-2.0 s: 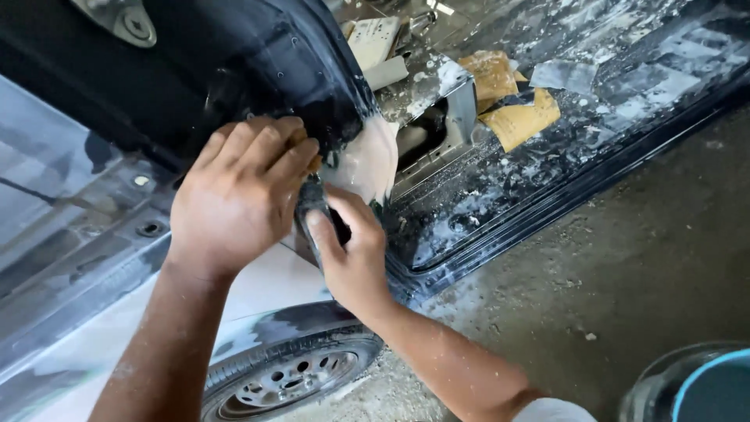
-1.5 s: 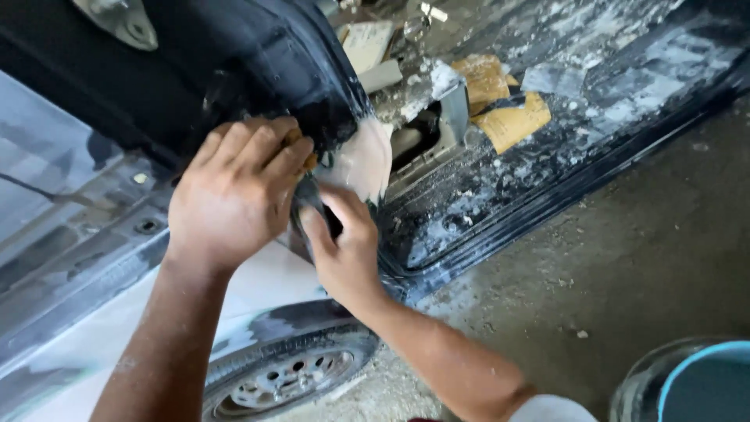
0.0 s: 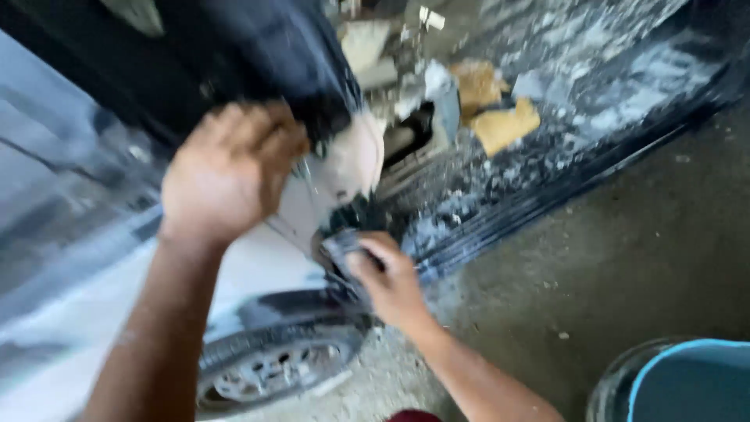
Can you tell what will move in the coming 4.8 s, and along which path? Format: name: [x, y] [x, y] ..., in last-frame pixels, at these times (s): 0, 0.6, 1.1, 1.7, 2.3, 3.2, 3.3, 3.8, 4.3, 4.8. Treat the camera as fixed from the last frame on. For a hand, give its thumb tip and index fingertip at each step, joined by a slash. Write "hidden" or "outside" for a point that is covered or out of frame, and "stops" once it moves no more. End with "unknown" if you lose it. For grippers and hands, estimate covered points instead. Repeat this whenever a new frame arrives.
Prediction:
grey sandpaper-wrapped sanding block: [349, 258] [448, 319] [452, 313] [451, 335] [331, 218] [323, 197] [326, 213] [325, 211] [328, 170] [328, 161]
left hand: [304, 144]/[301, 131] [345, 210]/[340, 194] [448, 320]/[425, 271] [440, 340]/[433, 299] [284, 147]/[298, 130] [302, 164]/[299, 158] [305, 177]/[308, 152] [294, 155]/[301, 154] [293, 162]/[286, 159] [291, 158]/[285, 156]
right hand: [353, 256]/[348, 245] [445, 303]/[440, 292] [453, 322]/[449, 294] [445, 342]/[445, 329] [330, 232]/[329, 200] [314, 198]/[317, 176] [324, 229]/[320, 201] [321, 223]/[321, 194] [333, 185]/[319, 174] [330, 179]/[318, 173]

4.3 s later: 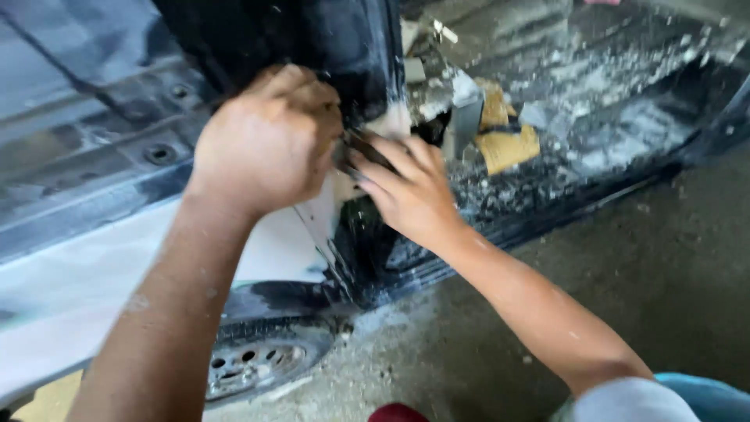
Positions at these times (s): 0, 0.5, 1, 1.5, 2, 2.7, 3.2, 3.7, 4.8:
grey sandpaper-wrapped sanding block: [361, 155] [359, 146] [361, 147] [361, 149] [364, 153] [380, 166] [363, 181] [367, 184] [365, 175]
left hand: [337, 137]/[326, 133] [334, 132]/[323, 130] [338, 137]/[325, 135] [340, 141]/[336, 125] [336, 135]/[334, 126] [344, 129]/[350, 128] [344, 129]/[352, 131] [335, 131]/[339, 137] [334, 133]/[333, 135]
right hand: [362, 171]/[351, 156] [357, 165]/[346, 156] [363, 169]/[359, 166] [356, 169]/[351, 163] [356, 173]/[342, 161] [364, 172]/[354, 169] [337, 175]/[345, 183] [350, 185]/[344, 181] [341, 183]/[345, 184]

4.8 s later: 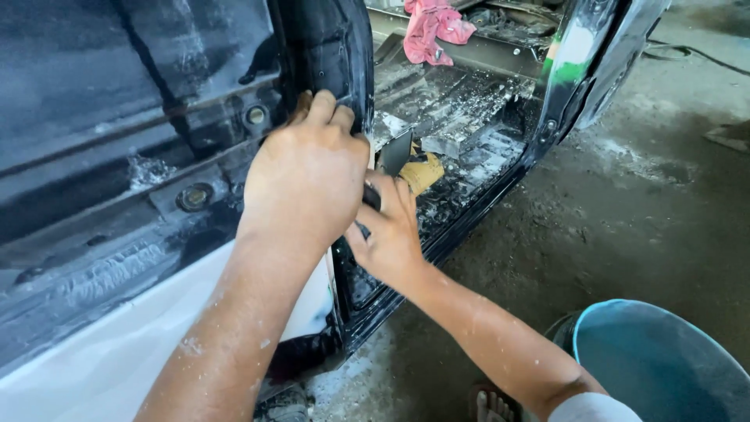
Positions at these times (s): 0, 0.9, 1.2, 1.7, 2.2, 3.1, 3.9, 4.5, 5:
left hand: [352, 159]/[343, 163] [354, 149]/[346, 151] [359, 139]/[362, 134] [365, 123]/[366, 121] [363, 125]/[358, 122] [364, 142]/[363, 119] [357, 118]/[362, 126] [359, 116]/[355, 126] [362, 117]/[356, 124]
right hand: [345, 213]/[350, 212] [350, 209]/[350, 213] [344, 225]/[338, 215] [342, 222]/[339, 214] [343, 221]/[342, 213] [352, 205]/[352, 205] [363, 201]/[355, 183] [384, 215]/[374, 198] [372, 202]/[367, 184]

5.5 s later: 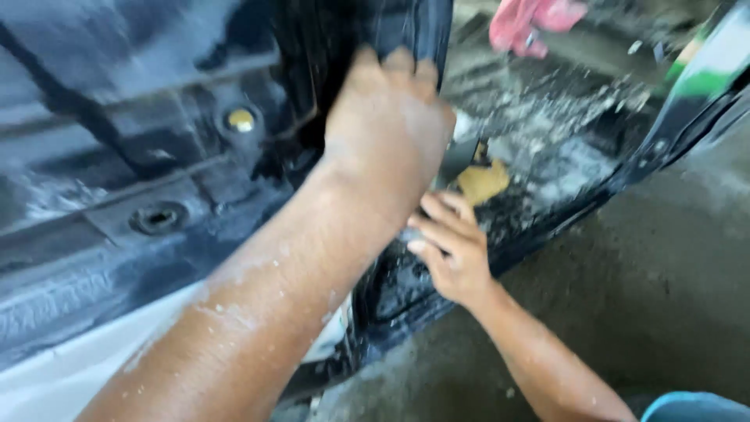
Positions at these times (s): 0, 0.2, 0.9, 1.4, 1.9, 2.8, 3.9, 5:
grey sandpaper-wrapped sanding block: [417, 225] [418, 225] [419, 224] [418, 222] [431, 230] [451, 243] [418, 220] [447, 179]
left hand: [434, 125]/[429, 130] [433, 132]/[429, 123] [430, 152]/[428, 123] [436, 132]/[429, 125] [433, 147]/[434, 117] [431, 129]/[428, 128] [427, 130]/[411, 135] [417, 126]/[414, 136]
right hand: [413, 240]/[412, 215] [402, 226]/[396, 227] [412, 231]/[401, 212] [416, 237]/[411, 215] [401, 228]/[400, 235] [455, 264]/[454, 226] [414, 232]/[421, 205] [428, 196]/[434, 174]

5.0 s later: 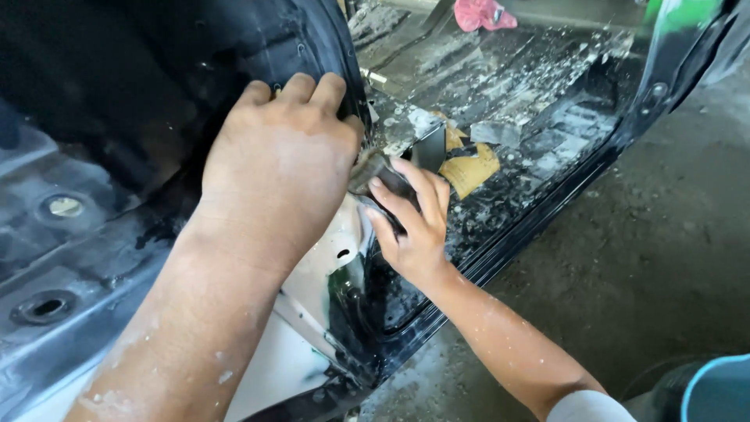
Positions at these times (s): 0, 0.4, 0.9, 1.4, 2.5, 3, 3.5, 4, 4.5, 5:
grey sandpaper-wrapped sanding block: [387, 185] [390, 208] [384, 175] [384, 191] [391, 191] [387, 191] [389, 191] [395, 200] [397, 155] [391, 238]
left hand: [329, 144]/[332, 154] [338, 139]/[335, 151] [331, 145]/[331, 153] [340, 147]/[336, 150] [340, 147]/[347, 141] [343, 130]/[343, 132] [342, 135]/[339, 130] [339, 132]/[338, 131] [344, 129]/[342, 131] [342, 138]/[346, 130]
right hand: [371, 207]/[372, 183] [374, 223]/[384, 204] [358, 190]/[352, 181] [363, 206]/[353, 202] [368, 203]/[360, 199] [373, 192]/[364, 203] [376, 190]/[374, 207] [373, 209]/[369, 205] [375, 178]/[373, 163] [377, 246]/[372, 242]

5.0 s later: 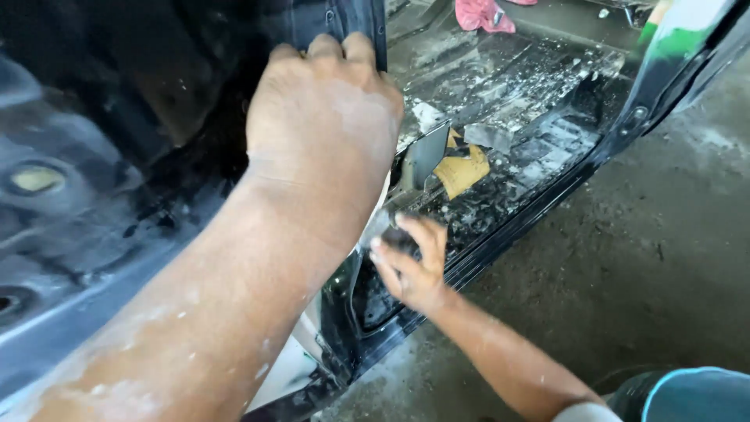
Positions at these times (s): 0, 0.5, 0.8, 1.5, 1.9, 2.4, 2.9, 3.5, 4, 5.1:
grey sandpaper-wrapped sanding block: [393, 237] [384, 259] [377, 259] [441, 260] [643, 350] [539, 364] [509, 364] [506, 363] [516, 387] [446, 212]
small yellow-brown sponge: hidden hidden hidden hidden hidden [509, 380] [490, 380] [472, 371] [485, 406] [348, 186]
left hand: [357, 121]/[360, 112] [333, 144]/[357, 111] [345, 132]/[363, 120] [353, 121]/[371, 110] [481, 373]/[523, 372] [525, 361]/[518, 353] [504, 365]/[502, 351] [497, 361]/[494, 357] [499, 380]/[504, 367] [358, 215]/[344, 220]
right hand: [375, 244]/[374, 240] [369, 263]/[364, 260] [363, 269]/[364, 272] [433, 272]/[428, 258] [652, 356]/[676, 313] [554, 342]/[537, 322] [519, 346]/[496, 335] [518, 363]/[492, 334] [533, 383]/[494, 352] [434, 237]/[451, 205]

